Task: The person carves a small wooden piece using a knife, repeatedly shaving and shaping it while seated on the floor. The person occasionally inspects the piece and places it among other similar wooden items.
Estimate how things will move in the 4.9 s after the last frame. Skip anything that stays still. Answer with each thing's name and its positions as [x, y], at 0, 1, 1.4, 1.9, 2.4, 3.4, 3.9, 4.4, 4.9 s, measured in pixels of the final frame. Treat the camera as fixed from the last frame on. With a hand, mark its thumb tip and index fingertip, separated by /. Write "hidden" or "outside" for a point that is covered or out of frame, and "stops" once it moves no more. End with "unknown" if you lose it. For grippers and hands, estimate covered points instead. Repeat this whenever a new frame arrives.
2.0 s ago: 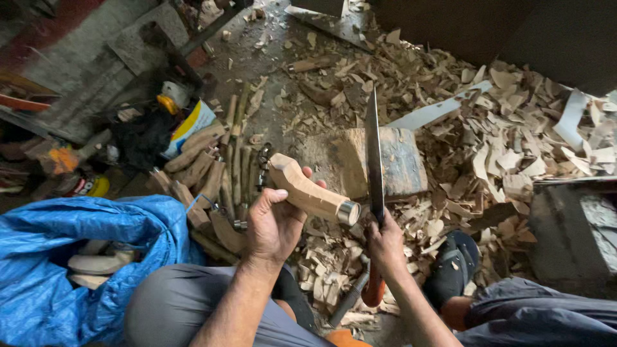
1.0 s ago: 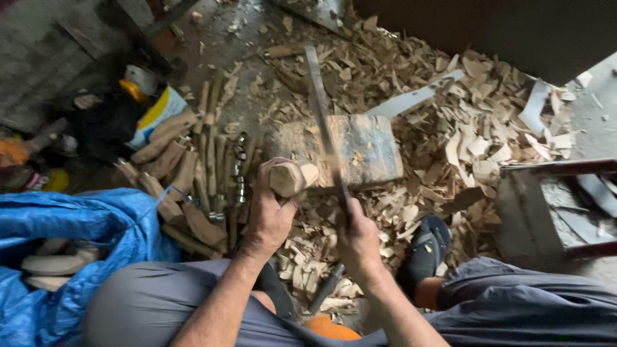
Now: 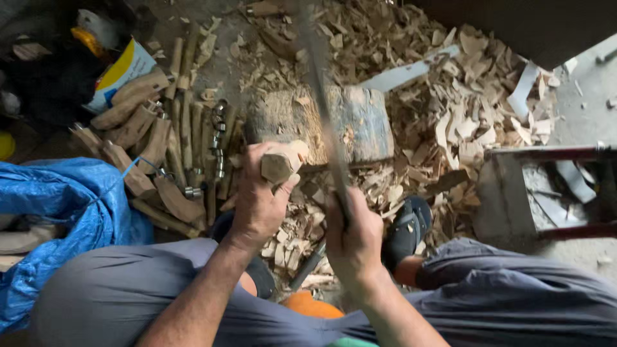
carved wooden handle with metal ferrule: [282, 162] [284, 162] [278, 155] [289, 159] [284, 153] [260, 158] [256, 169] [280, 166] [286, 165]
large knife with orange handle: [333, 154] [310, 158] [327, 158] [327, 156] [334, 139] [337, 163] [337, 164] [337, 160] [308, 148]
left hand: [297, 178]/[276, 146] [304, 176]/[279, 137] [302, 165]/[278, 132] [296, 180]/[282, 145] [297, 170]/[279, 131] [239, 158]/[253, 127] [237, 171]/[258, 128] [293, 171]/[278, 146] [293, 174]/[277, 153]
right hand: [336, 210]/[335, 203] [317, 195]/[318, 182] [330, 189]/[326, 178] [332, 196]/[330, 189] [334, 185]/[332, 173] [334, 193]/[335, 186] [335, 195]/[334, 188] [335, 196]/[338, 195] [324, 211]/[321, 194]

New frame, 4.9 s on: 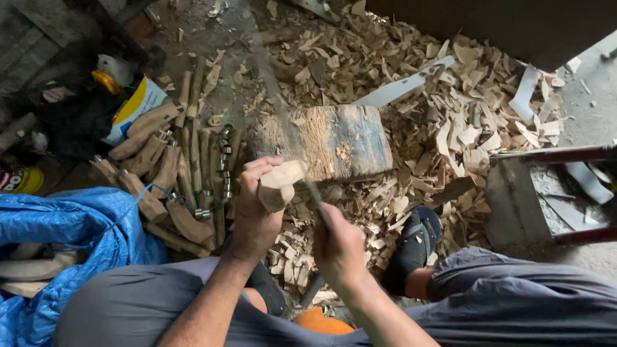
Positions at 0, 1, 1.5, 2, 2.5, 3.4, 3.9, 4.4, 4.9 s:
carved wooden handle with metal ferrule: [281, 182] [285, 184] [287, 196] [284, 195] [285, 191] [288, 198] [284, 198] [248, 164] [245, 173]
large knife with orange handle: [302, 164] [321, 168] [303, 180] [311, 179] [333, 168] [308, 181] [324, 176] [338, 181] [336, 180]
left hand: [288, 190]/[272, 171] [289, 189]/[276, 174] [298, 196]/[281, 179] [296, 190]/[277, 174] [288, 194]/[274, 172] [299, 195]/[280, 175] [290, 192]/[270, 171] [238, 175]/[236, 145] [226, 173]/[237, 148]
right hand: [321, 223]/[316, 207] [334, 228]/[332, 216] [317, 212]/[320, 211] [320, 215]/[319, 211] [340, 214]/[339, 210] [320, 215]/[322, 211] [331, 211]/[330, 206] stops

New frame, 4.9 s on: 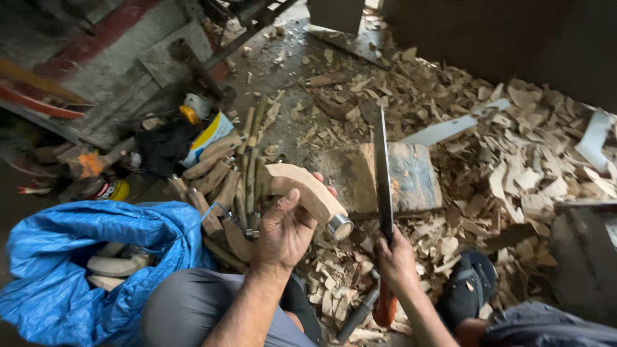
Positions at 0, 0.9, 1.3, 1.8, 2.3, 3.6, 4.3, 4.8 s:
carved wooden handle with metal ferrule: [308, 195] [340, 210] [344, 210] [341, 222] stops
large knife with orange handle: [385, 209] [381, 191] [398, 191] [362, 204] [368, 197] [361, 197] [359, 200] [379, 192]
left hand: [293, 194]/[303, 172] [350, 214]/[340, 192] [361, 220]/[342, 196] [356, 223]/[342, 199] [339, 212]/[338, 194] [360, 224]/[345, 201] [359, 224]/[339, 202] [353, 228]/[343, 202]
right hand: [380, 237]/[377, 232] [383, 245]/[382, 241] [393, 248]/[387, 241] [370, 247]/[372, 244] [378, 243]/[377, 243] [369, 233]/[369, 234] [368, 239]/[367, 241] [381, 232]/[378, 228]

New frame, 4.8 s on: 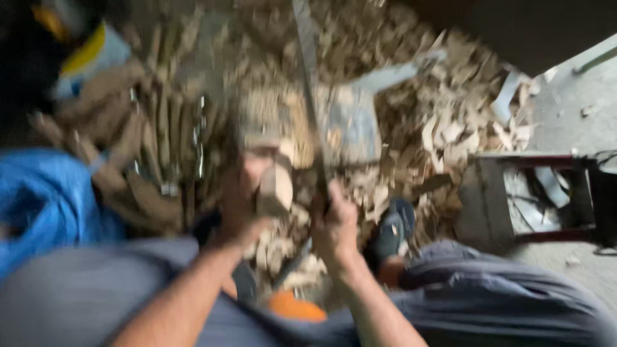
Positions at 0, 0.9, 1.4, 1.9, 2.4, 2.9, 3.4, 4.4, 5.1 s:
carved wooden handle with metal ferrule: [276, 184] [272, 183] [240, 156] [241, 151] [229, 144] [218, 144] [207, 136] [305, 180] [303, 198]
large knife with orange handle: [317, 149] [306, 158] [318, 147] [310, 160] [296, 160] [281, 152] [284, 154] [264, 103] [264, 103]
left hand: [288, 191]/[276, 163] [287, 186]/[269, 162] [267, 156]/[227, 136] [263, 157]/[229, 134] [202, 148]/[219, 114] [181, 134]/[219, 117] [174, 125]/[205, 108] [279, 191]/[294, 157] [299, 204]/[312, 168]
right hand: [319, 194]/[316, 189] [306, 195]/[304, 179] [317, 193]/[314, 193] [313, 194]/[312, 191] [295, 188]/[316, 153] [281, 181]/[296, 146] [285, 191]/[300, 153] [314, 199]/[302, 158] [316, 211]/[304, 166]

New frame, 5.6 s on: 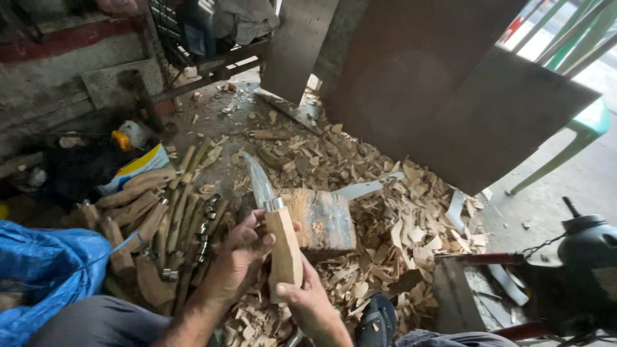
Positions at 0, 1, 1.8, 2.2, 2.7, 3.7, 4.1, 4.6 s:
carved wooden handle with metal ferrule: [283, 248] [286, 227] [281, 225] [283, 226] [284, 231] [275, 236] [270, 238] [265, 241]
left hand: [270, 233]/[281, 213] [270, 227]/[273, 200] [262, 228]/[270, 202] [273, 229]/[275, 201] [280, 237]/[278, 201] [265, 220]/[274, 208] [256, 214]/[269, 212] [255, 215]/[268, 216]
right hand: [279, 288]/[279, 246] [274, 272]/[292, 232] [272, 272]/[291, 232] [271, 271]/[292, 232] [273, 269]/[290, 231] [267, 271]/[284, 234] [263, 273]/[277, 238] [261, 278]/[270, 240]

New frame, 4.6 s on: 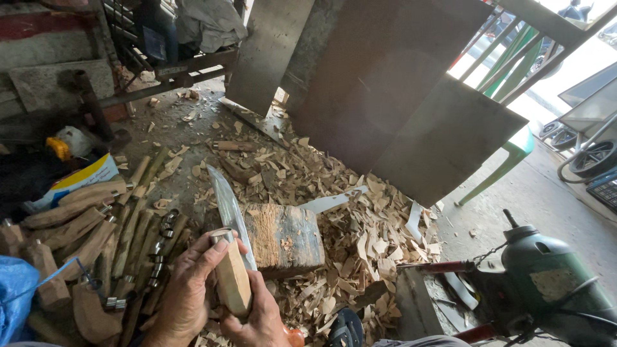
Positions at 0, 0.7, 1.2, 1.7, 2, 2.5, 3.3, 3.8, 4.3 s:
carved wooden handle with metal ferrule: [230, 272] [222, 280] [220, 279] [256, 268] [258, 249] [243, 252] [228, 261] [206, 258] [174, 235]
left hand: [219, 245]/[234, 245] [221, 245]/[229, 250] [217, 240]/[223, 250] [246, 279]/[261, 256] [244, 273]/[242, 242] [241, 272]/[243, 238] [230, 270]/[234, 234] [221, 257]/[208, 228] [201, 236]/[183, 221]
right hand: [226, 314]/[235, 270] [214, 320]/[227, 281] [212, 317]/[235, 271] [244, 305]/[260, 262] [253, 292]/[267, 257] [237, 293]/[244, 262] [270, 275]/[259, 262] [299, 265]/[297, 260] outside

